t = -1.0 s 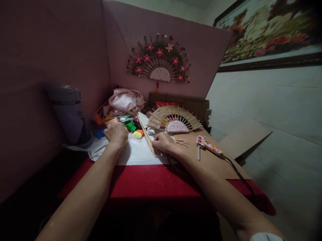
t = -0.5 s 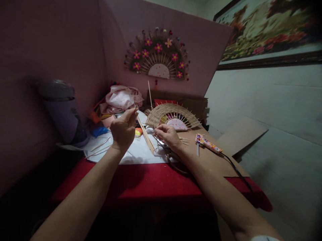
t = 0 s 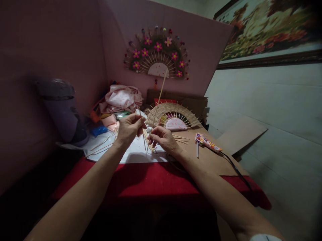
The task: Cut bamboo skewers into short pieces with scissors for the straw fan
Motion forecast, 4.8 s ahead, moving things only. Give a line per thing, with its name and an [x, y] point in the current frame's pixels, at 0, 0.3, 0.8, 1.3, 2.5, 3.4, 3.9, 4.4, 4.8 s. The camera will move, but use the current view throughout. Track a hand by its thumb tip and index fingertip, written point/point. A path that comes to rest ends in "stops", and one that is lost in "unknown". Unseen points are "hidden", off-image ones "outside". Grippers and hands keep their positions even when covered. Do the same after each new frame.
long bamboo skewer: [157, 107] [156, 106] [154, 104] [153, 105] [150, 110] [148, 107] [149, 108] [148, 108] [150, 108]
left hand: [148, 118]/[146, 122] [152, 122]/[150, 127] [153, 124]/[151, 128] [154, 127]/[152, 127] [152, 122]/[154, 123] [152, 119]/[152, 119] stops
right hand: [149, 135]/[152, 135] [148, 135]/[151, 135] [148, 135]/[150, 137] [148, 136]/[150, 137] [146, 143]/[148, 143] [147, 144]/[147, 145] stops

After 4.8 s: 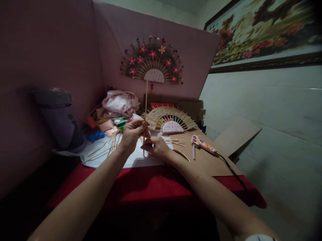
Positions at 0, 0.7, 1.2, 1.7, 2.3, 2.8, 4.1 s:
gold-handled scissors: [179, 153] [179, 153] [179, 153] [165, 154] [180, 146] [171, 148] [168, 146]
long bamboo skewer: [146, 113] [145, 114] [148, 112] [138, 115] [144, 118] [153, 132] [152, 133]
left hand: [149, 123]/[149, 125] [148, 120]/[147, 126] [151, 123]/[149, 128] [143, 119]/[141, 125] [145, 123]/[143, 130] [152, 132]/[150, 139] [153, 136]/[150, 141]
right hand: [141, 148]/[146, 150] [141, 147]/[145, 150] [146, 147]/[148, 146] [175, 160]/[173, 158] [174, 155]/[173, 151] [166, 154]/[169, 153] [161, 151]/[163, 148]

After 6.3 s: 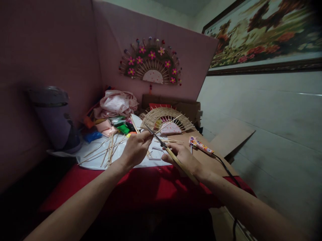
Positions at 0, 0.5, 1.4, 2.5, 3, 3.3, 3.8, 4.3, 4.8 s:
gold-handled scissors: [169, 151] [168, 150] [160, 151] stops
long bamboo skewer: [153, 135] [152, 133] [147, 129] [154, 138] [142, 135] hidden hidden hidden hidden
long bamboo skewer: hidden hidden hidden hidden hidden hidden hidden [138, 119] [151, 110]
left hand: [152, 136]/[148, 145] [151, 135]/[149, 144] [147, 130]/[144, 140] [154, 139]/[149, 147] [149, 129]/[149, 134] [127, 123]/[128, 128] [117, 127]/[116, 128] [115, 126]/[113, 127] [116, 113]/[115, 113]
right hand: [159, 156]/[163, 153] [159, 157]/[162, 151] [161, 149]/[164, 150] [157, 139]/[159, 142] unknown

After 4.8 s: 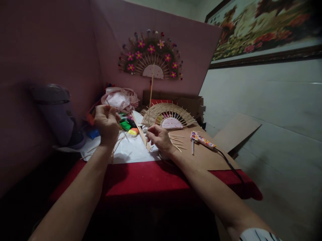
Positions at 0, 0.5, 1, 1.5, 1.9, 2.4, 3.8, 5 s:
gold-handled scissors: [163, 156] [163, 156] hidden hidden hidden hidden [162, 146] [169, 140]
long bamboo skewer: [150, 105] [146, 111] [145, 111] [143, 108] [143, 108] [143, 110] [139, 109] [153, 126]
short bamboo stick: [121, 127] [141, 133] [142, 133] [143, 134] [143, 134] [143, 135] [142, 136] hidden
left hand: [115, 109]/[115, 109] [143, 121]/[140, 122] [143, 122]/[142, 124] [144, 122]/[142, 123] [147, 123]/[144, 123] [147, 122]/[146, 123] [144, 117]/[144, 119] [152, 129]/[151, 135]
right hand: [147, 133]/[148, 134] [144, 136]/[146, 137] [145, 138]/[145, 138] [145, 139]/[145, 140] [145, 138]/[145, 139] [141, 139]/[143, 141] [169, 154]/[166, 147] [163, 148]/[164, 144]

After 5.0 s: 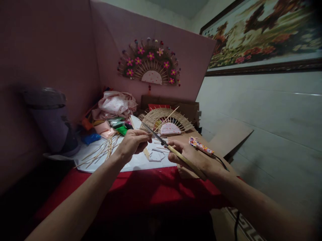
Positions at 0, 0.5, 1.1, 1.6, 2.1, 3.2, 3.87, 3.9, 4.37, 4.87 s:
gold-handled scissors: [171, 149] [168, 148] [168, 151] [168, 151] [168, 152] hidden [160, 155] stops
long bamboo skewer: [153, 133] [152, 133] [152, 134] [151, 137] [150, 135] [132, 132] [153, 136] [153, 136] [152, 138] [151, 140]
left hand: [153, 136]/[151, 142] [153, 136]/[151, 142] [152, 136]/[149, 143] [149, 138]/[146, 145] [148, 137]/[145, 144] [136, 125]/[136, 130] [152, 136]/[147, 147] [152, 137]/[147, 147] [153, 139]/[147, 146] [151, 141]/[146, 147]
right hand: [165, 156]/[165, 151] [162, 155]/[165, 153] [159, 158]/[163, 155] [159, 161]/[159, 150] [159, 161]/[160, 153] unknown

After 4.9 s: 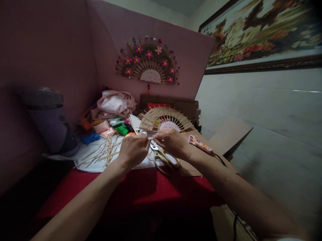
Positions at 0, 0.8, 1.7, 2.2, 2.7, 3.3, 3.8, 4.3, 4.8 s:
short bamboo stick: hidden hidden hidden [126, 115] [137, 139] [139, 140] stops
left hand: [150, 140]/[145, 146] [150, 133]/[149, 142] [119, 131]/[119, 134] [127, 117]/[127, 112] [141, 125]/[142, 127] [143, 125]/[143, 132] [145, 127]/[146, 129] [146, 130]/[146, 130] [145, 127]/[146, 131]

